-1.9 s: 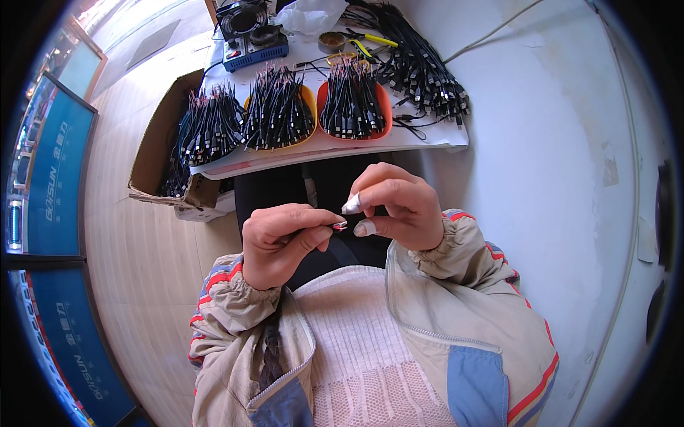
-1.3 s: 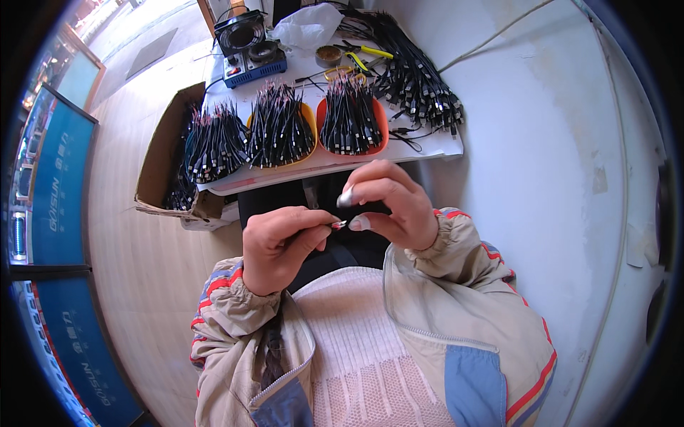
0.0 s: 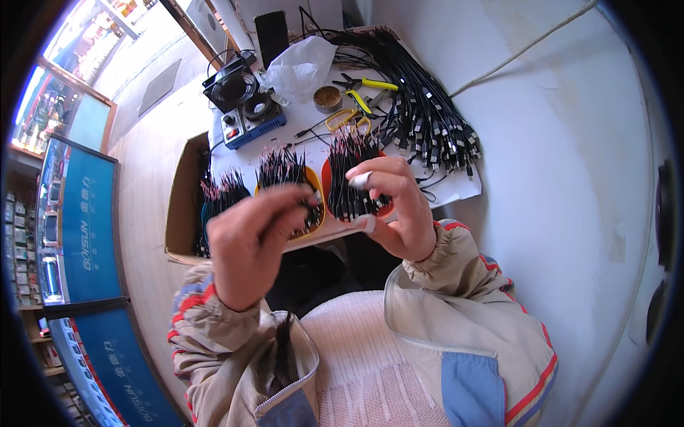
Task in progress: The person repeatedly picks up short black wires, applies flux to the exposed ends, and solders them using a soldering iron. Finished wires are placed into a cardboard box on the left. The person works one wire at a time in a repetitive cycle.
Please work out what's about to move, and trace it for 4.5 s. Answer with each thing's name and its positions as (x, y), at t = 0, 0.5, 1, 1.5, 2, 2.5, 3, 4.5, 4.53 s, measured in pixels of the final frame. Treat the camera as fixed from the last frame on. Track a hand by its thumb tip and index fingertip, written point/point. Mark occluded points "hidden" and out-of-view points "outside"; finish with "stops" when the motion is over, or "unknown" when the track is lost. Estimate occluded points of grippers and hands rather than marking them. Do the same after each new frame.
black cable bundle: (313, 199) (331, 98) (331, 101) (316, 96) (248, 111) (254, 108) (253, 108) (87, 249) (89, 248)
left hand: (300, 207)/(301, 196) (326, 100)/(327, 97) (328, 102)/(331, 98) (312, 97)/(311, 95) (246, 114)/(244, 110) (248, 113)/(247, 112) (247, 109)/(247, 109) (63, 230)/(63, 223) (65, 230)/(65, 223)
right hand: (356, 216)/(359, 188) (393, 186)/(389, 168) (389, 188)/(385, 176) (385, 196)/(379, 185) (373, 206)/(364, 197) (372, 205)/(364, 195) (375, 209)/(367, 199) (328, 256)/(317, 252) (328, 256)/(318, 252)

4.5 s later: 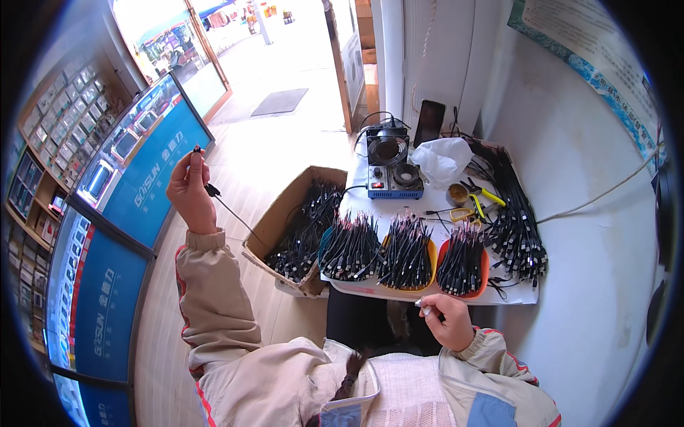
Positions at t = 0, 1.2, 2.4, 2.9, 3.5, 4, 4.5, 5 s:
short black wire: hidden hidden (309, 265) (296, 295) (317, 248) (322, 250) (323, 252) (303, 257)
left hand: (197, 155)/(200, 150) (329, 235)/(325, 232) (306, 259)/(308, 258) (289, 277)/(297, 273) (314, 232)/(318, 232) (321, 231)/(325, 231) (321, 231)/(325, 230) (303, 243)/(308, 241)
right hand: (429, 310)/(423, 304) (437, 310)/(434, 303) (406, 291)/(404, 285) (367, 270)/(364, 265) (381, 241)/(387, 238) (372, 243)/(379, 242) (366, 242)/(371, 239) (401, 245)/(404, 239)

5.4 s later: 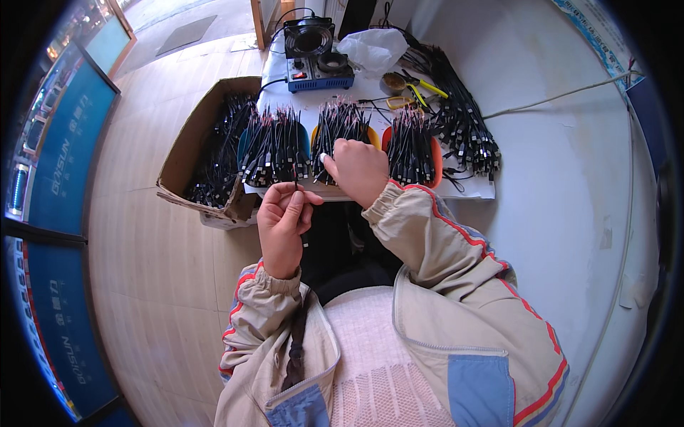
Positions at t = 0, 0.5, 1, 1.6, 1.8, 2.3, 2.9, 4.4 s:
short black wire: (296, 186) (322, 209) (365, 215) (385, 233) (385, 238) (376, 228) (330, 209) (365, 208)
short black wire: hidden (352, 226) (375, 244) (386, 257) (386, 261) (377, 252) hidden hidden
left hand: (297, 190)/(299, 186) (311, 189)/(320, 182) (363, 212)/(370, 204) (377, 236)/(387, 227) (377, 241)/(387, 233) (371, 239)/(377, 224) (327, 218)/(331, 208) (364, 213)/(370, 210)
right hand: (326, 159)/(343, 158) (352, 213)/(359, 213) (386, 235)/(385, 230) (401, 227)/(395, 218) (404, 231)/(395, 224) (391, 216)/(381, 215) (317, 129)/(328, 123) (400, 140)/(409, 144)

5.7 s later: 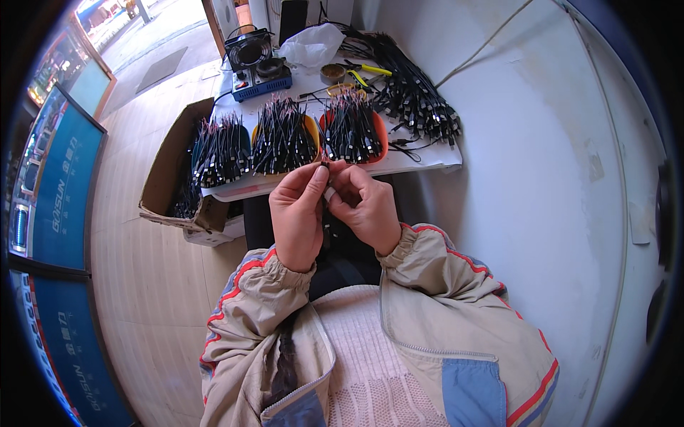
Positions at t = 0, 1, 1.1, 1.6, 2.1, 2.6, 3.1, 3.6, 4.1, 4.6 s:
short black wire: (324, 167) (344, 182) (344, 183) (354, 195) (357, 191) (359, 164) (306, 147) (329, 179) (360, 180) (359, 182)
long black USB cable: hidden hidden hidden hidden hidden (430, 186) (313, 102) (347, 167) (356, 213) hidden
left hand: (319, 171)/(327, 162) (337, 187)/(349, 179) (338, 188)/(349, 180) (350, 196)/(359, 198) (352, 194)/(359, 199) (357, 155)/(365, 158) (304, 152)/(315, 143) (331, 184)/(341, 174) (354, 184)/(364, 180) (358, 191)/(366, 183)
right hand: (329, 192)/(334, 187) (361, 174)/(354, 171) (361, 172)/(353, 172) (362, 178)/(354, 181) (441, 103)/(441, 102) (388, 188)/(394, 182) (336, 209)/(333, 196) (368, 153)/(366, 150) (379, 175)/(374, 164) (375, 180)/(373, 172)

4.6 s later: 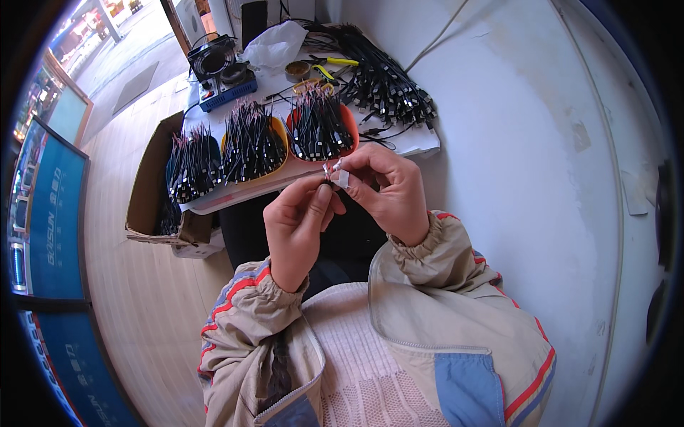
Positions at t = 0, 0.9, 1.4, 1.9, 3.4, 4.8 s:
short black wire: (326, 180) (335, 200) (334, 206) (322, 208) (324, 223) (321, 231)
left hand: (325, 189)/(334, 180) (329, 207)/(337, 199) (329, 211)/(337, 203) (319, 212)/(328, 211) (316, 236)/(321, 220) (315, 245)/(316, 232)
right hand: (342, 177)/(340, 168) (344, 182)/(328, 190) (339, 189)/(321, 185) (326, 197)/(341, 200) (335, 220)/(332, 222) (335, 231)/(326, 221)

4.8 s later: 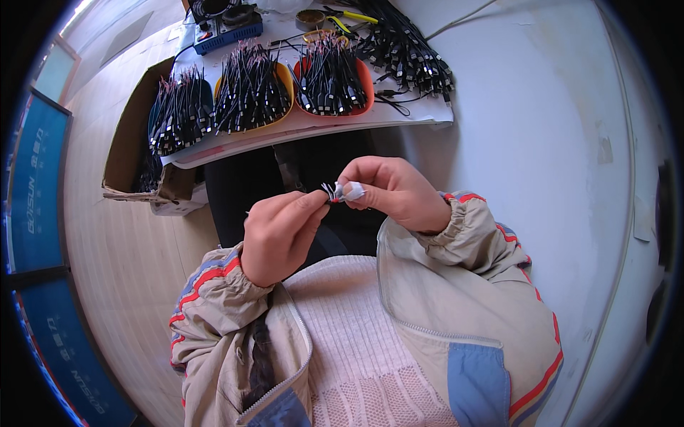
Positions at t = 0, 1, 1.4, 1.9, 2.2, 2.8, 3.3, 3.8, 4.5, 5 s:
short black wire: (330, 196) (316, 213) (330, 210) (328, 206) (321, 214) (337, 224) (331, 193) (354, 5) (314, 22) (313, 25)
left hand: (320, 211)/(324, 197) (302, 213)/(316, 208) (313, 213)/(321, 203) (312, 206)/(318, 201) (310, 213)/(323, 213) (328, 229)/(338, 220) (320, 199)/(327, 191) outside (310, 22)/(309, 23) (311, 24)/(312, 23)
right hand: (347, 198)/(336, 185) (337, 213)/(333, 195) (340, 199)/(330, 207) (339, 207)/(337, 205) (345, 210)/(341, 195) (351, 223)/(351, 214) (342, 197)/(344, 181) (334, 97)/(268, 107) (325, 95)/(312, 117) (328, 92)/(317, 113)

